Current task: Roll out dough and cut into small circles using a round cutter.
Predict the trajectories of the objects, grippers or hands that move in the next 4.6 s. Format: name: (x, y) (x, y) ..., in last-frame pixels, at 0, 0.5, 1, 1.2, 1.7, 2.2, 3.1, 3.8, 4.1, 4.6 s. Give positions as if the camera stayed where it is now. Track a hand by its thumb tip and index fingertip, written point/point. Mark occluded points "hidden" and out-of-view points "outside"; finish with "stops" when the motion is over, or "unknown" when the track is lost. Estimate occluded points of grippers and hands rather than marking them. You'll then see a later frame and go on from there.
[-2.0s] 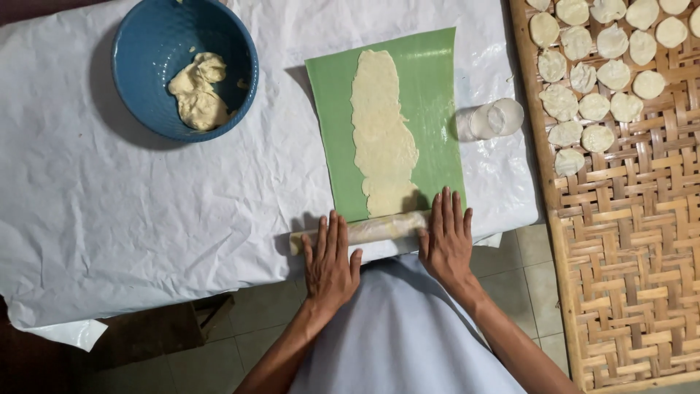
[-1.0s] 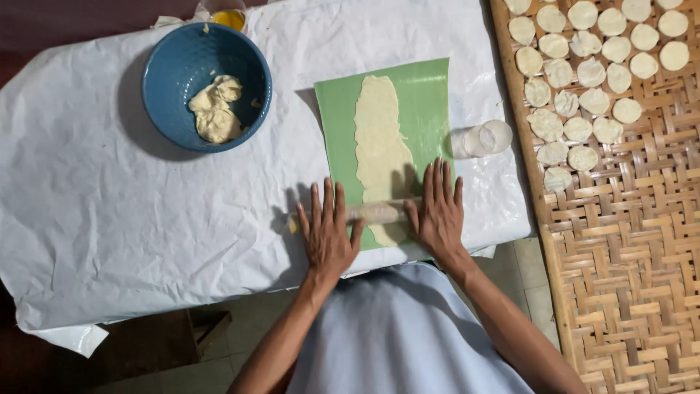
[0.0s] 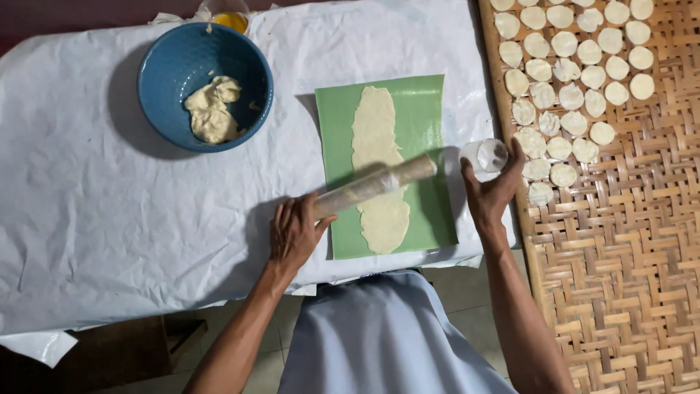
plastic-wrapped rolling pin: (365, 188) (299, 144) (302, 145) (304, 145) (317, 148) stops
clear plastic cup (round cutter): (485, 158) (383, 230) (380, 225) (376, 224) (380, 231) (380, 229) (377, 229) (381, 228) (405, 206) (381, 195)
left hand: (337, 217)/(315, 194) (308, 190)/(286, 188) (315, 189)/(293, 187) (316, 188)/(294, 187) (341, 204)/(302, 189) (343, 209)/(304, 191) stops
right hand: (457, 163)/(506, 142) (370, 242)/(399, 207) (361, 233)/(384, 211) (363, 232)/(379, 207) (363, 233)/(379, 221) (365, 240)/(378, 224) (362, 240)/(376, 224) (368, 244)/(388, 211) (388, 216)/(419, 187) (371, 208)/(380, 170)

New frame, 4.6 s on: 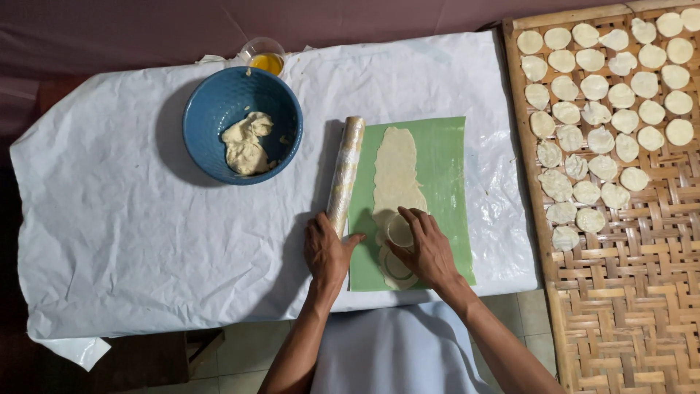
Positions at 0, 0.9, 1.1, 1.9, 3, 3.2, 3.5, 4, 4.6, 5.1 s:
right hand: (390, 241)/(400, 206) (396, 251)/(427, 200) (397, 254)/(423, 201) (390, 247)/(397, 202) (390, 235)/(395, 219) (399, 230)/(394, 218) (391, 237)/(397, 221) stops

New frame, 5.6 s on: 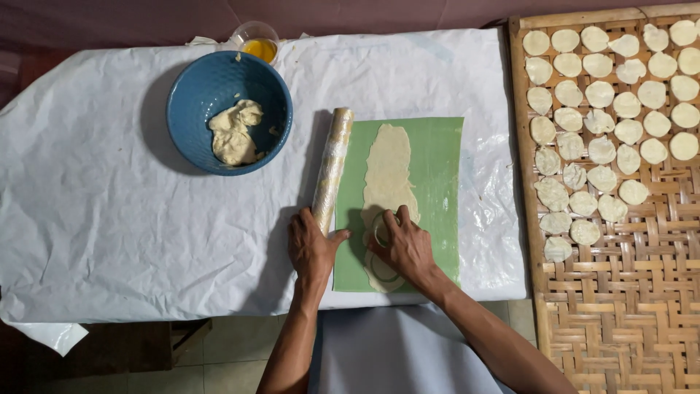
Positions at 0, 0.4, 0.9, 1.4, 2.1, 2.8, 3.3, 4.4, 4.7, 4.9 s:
clear plastic cup (round cutter): (388, 230) (405, 193) (400, 192) stops
right hand: (369, 241)/(389, 221) (401, 213)/(406, 172) (399, 215)/(396, 173) (397, 215)/(391, 175) (379, 201)/(392, 184) (378, 198)/(392, 186) (378, 203)/(390, 186) (381, 207)/(395, 187) (378, 209)/(393, 186) (385, 201)/(393, 183)

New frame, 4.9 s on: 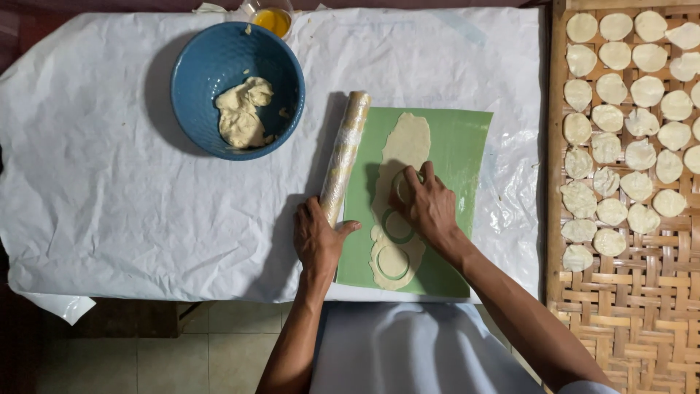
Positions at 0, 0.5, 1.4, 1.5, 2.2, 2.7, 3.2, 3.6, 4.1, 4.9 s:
clear plastic cup (round cutter): (409, 187) (408, 188) (434, 150) (423, 147) (409, 144) stops
right hand: (397, 194)/(407, 175) (391, 199)/(410, 179) (418, 156)/(450, 129) (408, 159)/(433, 126) (397, 166)/(406, 128) (389, 153)/(409, 131) (400, 148)/(406, 133) (408, 145)/(402, 132) (393, 156)/(411, 136) (405, 152)/(412, 139)

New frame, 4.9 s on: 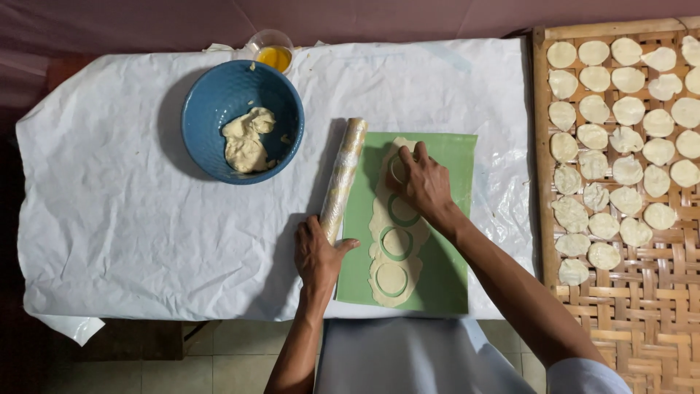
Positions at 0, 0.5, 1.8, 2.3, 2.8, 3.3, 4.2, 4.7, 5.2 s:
clear plastic cup (round cutter): (405, 169) (408, 173) (408, 171) (406, 175) (406, 172) (440, 167) (407, 212) stops
left hand: (358, 245)/(320, 223) (357, 244)/(320, 223) (357, 243)/(319, 223) (352, 231)/(317, 220) (351, 227)/(316, 218) (357, 216)/(323, 202) (355, 223)/(327, 210) stops
right hand: (401, 175)/(407, 162) (387, 182)/(407, 164) (387, 181)/(408, 166) (387, 181)/(405, 164) (386, 181)/(405, 164) (424, 164)/(451, 145) (391, 226)/(421, 197) (387, 227)/(415, 198) (388, 227)/(415, 198)

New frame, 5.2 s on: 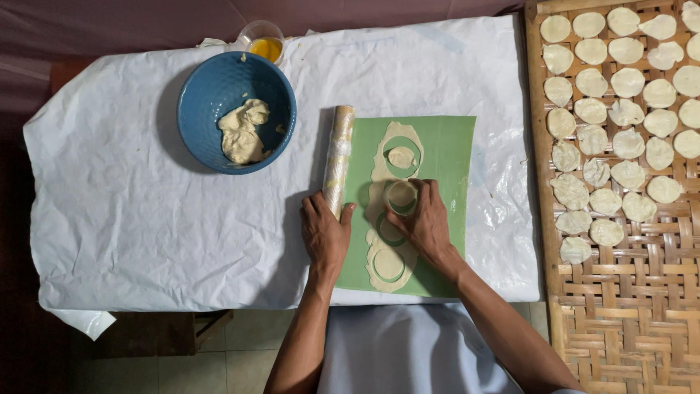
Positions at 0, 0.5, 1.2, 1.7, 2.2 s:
clear plastic cup (round cutter): (401, 197) (398, 195) (401, 196) (490, 176) (495, 181)
left hand: (353, 208)/(323, 197) (353, 208)/(323, 197) (354, 208)/(323, 198) (352, 207)/(317, 193) (370, 198)/(360, 182)
right hand: (385, 211)/(411, 181) (382, 212)/(398, 182) (386, 209)/(401, 182) (468, 179)/(514, 157) (420, 178)/(421, 161)

